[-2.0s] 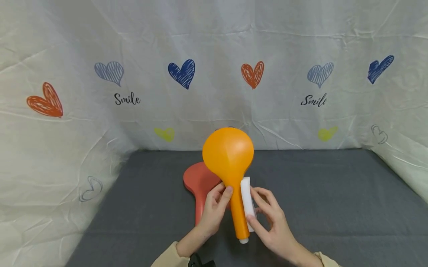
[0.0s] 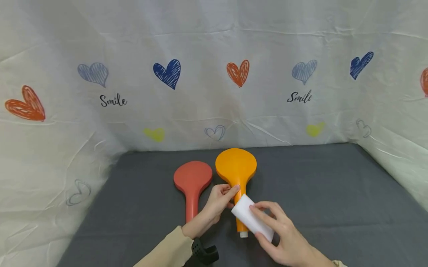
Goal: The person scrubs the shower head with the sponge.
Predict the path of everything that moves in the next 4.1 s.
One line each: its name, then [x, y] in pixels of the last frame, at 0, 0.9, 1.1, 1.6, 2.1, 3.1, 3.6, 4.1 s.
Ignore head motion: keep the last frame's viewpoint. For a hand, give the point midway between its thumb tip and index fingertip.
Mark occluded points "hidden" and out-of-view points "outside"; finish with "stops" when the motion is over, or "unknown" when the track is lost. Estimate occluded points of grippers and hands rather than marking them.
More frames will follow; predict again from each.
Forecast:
orange shower head: [238, 182] [241, 187] [241, 187] [239, 188] [240, 203] stops
coral red shower head: [193, 191] [193, 191] [193, 191] [193, 191] [195, 188] [196, 191] [214, 181] [233, 189]
white sponge: [251, 217] [270, 207] [270, 208] [269, 208] [269, 208] [268, 206] [232, 187] [246, 144]
left hand: [226, 188] [229, 190] [229, 191] [227, 193] [192, 183] [187, 198] [204, 198] [218, 203]
right hand: [239, 217] [253, 206] [251, 207] [251, 207] [256, 203] [253, 207] [219, 197] [228, 156]

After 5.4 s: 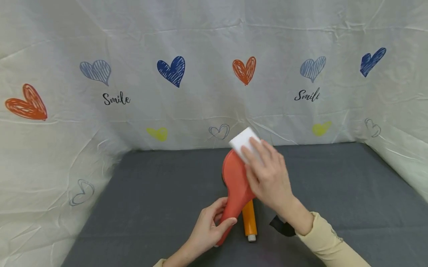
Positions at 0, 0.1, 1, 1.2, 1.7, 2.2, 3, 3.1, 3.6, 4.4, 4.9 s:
coral red shower head: [239, 192] [240, 189] [235, 187] [237, 168] [238, 188] [234, 185] [233, 184] [232, 184] [230, 189] [233, 191] [231, 188]
white sponge: [247, 146] [261, 142] [245, 157] [226, 187] [263, 146] [252, 159] [261, 155] [263, 154] [252, 167] [263, 156] [254, 172]
right hand: [231, 157] [241, 149] [230, 171] [220, 192] [247, 155] [239, 170] [243, 167] [245, 167] [237, 178] [245, 164] [238, 180]

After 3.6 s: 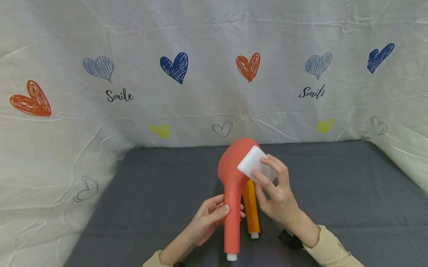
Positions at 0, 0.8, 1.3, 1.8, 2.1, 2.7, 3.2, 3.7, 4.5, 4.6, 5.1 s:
coral red shower head: [233, 187] [236, 189] [234, 186] [236, 184] [233, 180] [236, 183] [242, 187] [243, 188] stops
white sponge: [256, 165] [267, 154] [258, 170] [274, 159] [269, 172] [280, 164] [285, 157] [281, 156] [272, 163] [279, 161] [272, 164]
right hand: [241, 176] [248, 162] [241, 178] [257, 163] [254, 173] [267, 163] [271, 156] [268, 156] [260, 168] [264, 164] [260, 168]

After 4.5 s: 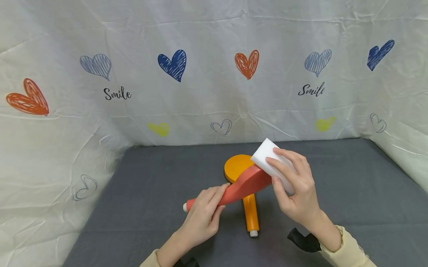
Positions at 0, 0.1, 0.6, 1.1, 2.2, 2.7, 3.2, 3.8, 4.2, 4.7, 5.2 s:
coral red shower head: [239, 188] [240, 187] [240, 189] [238, 187] [236, 188] [236, 188] [238, 184] [230, 185] [239, 193] [238, 196] [242, 194]
white sponge: [271, 161] [277, 159] [270, 162] [272, 160] [258, 167] [256, 164] [286, 154] [255, 169] [250, 164] [244, 176] [261, 159]
left hand: [215, 193] [214, 193] [215, 193] [213, 193] [210, 192] [210, 193] [215, 192] [218, 195] [223, 200] stops
right hand: [258, 167] [263, 162] [258, 166] [257, 166] [237, 178] [239, 174] [270, 153] [239, 179] [232, 174] [229, 182] [243, 164]

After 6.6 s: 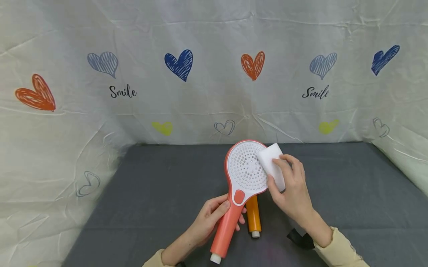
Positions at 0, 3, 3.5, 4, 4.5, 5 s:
coral red shower head: [241, 189] [245, 167] [231, 180] [228, 181] [225, 173] [225, 181]
white sponge: [273, 165] [238, 190] [218, 234] [219, 231] [238, 190] [226, 216]
left hand: [224, 197] [218, 199] [214, 194] [214, 192] [215, 190] [212, 193]
right hand: [256, 170] [222, 202] [209, 240] [211, 237] [223, 203] [215, 224]

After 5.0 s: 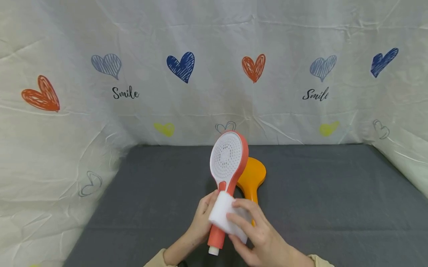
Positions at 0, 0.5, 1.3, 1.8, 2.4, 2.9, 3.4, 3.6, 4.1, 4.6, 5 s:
coral red shower head: [226, 182] [224, 180] [224, 181] [229, 183] [231, 192] [227, 182] [227, 183] [227, 183] [225, 175] [223, 173] [219, 180]
white sponge: [227, 215] [216, 239] [218, 240] [227, 212] [241, 179] [219, 235] [219, 224] [216, 250] [229, 200] [228, 197] [221, 230]
left hand: [213, 193] [211, 189] [210, 192] [215, 194] [220, 202] [216, 193] unknown
right hand: [216, 223] [208, 240] [209, 240] [216, 222] [226, 192] [212, 236] [211, 232] [206, 255] [218, 212] [217, 209] [213, 234]

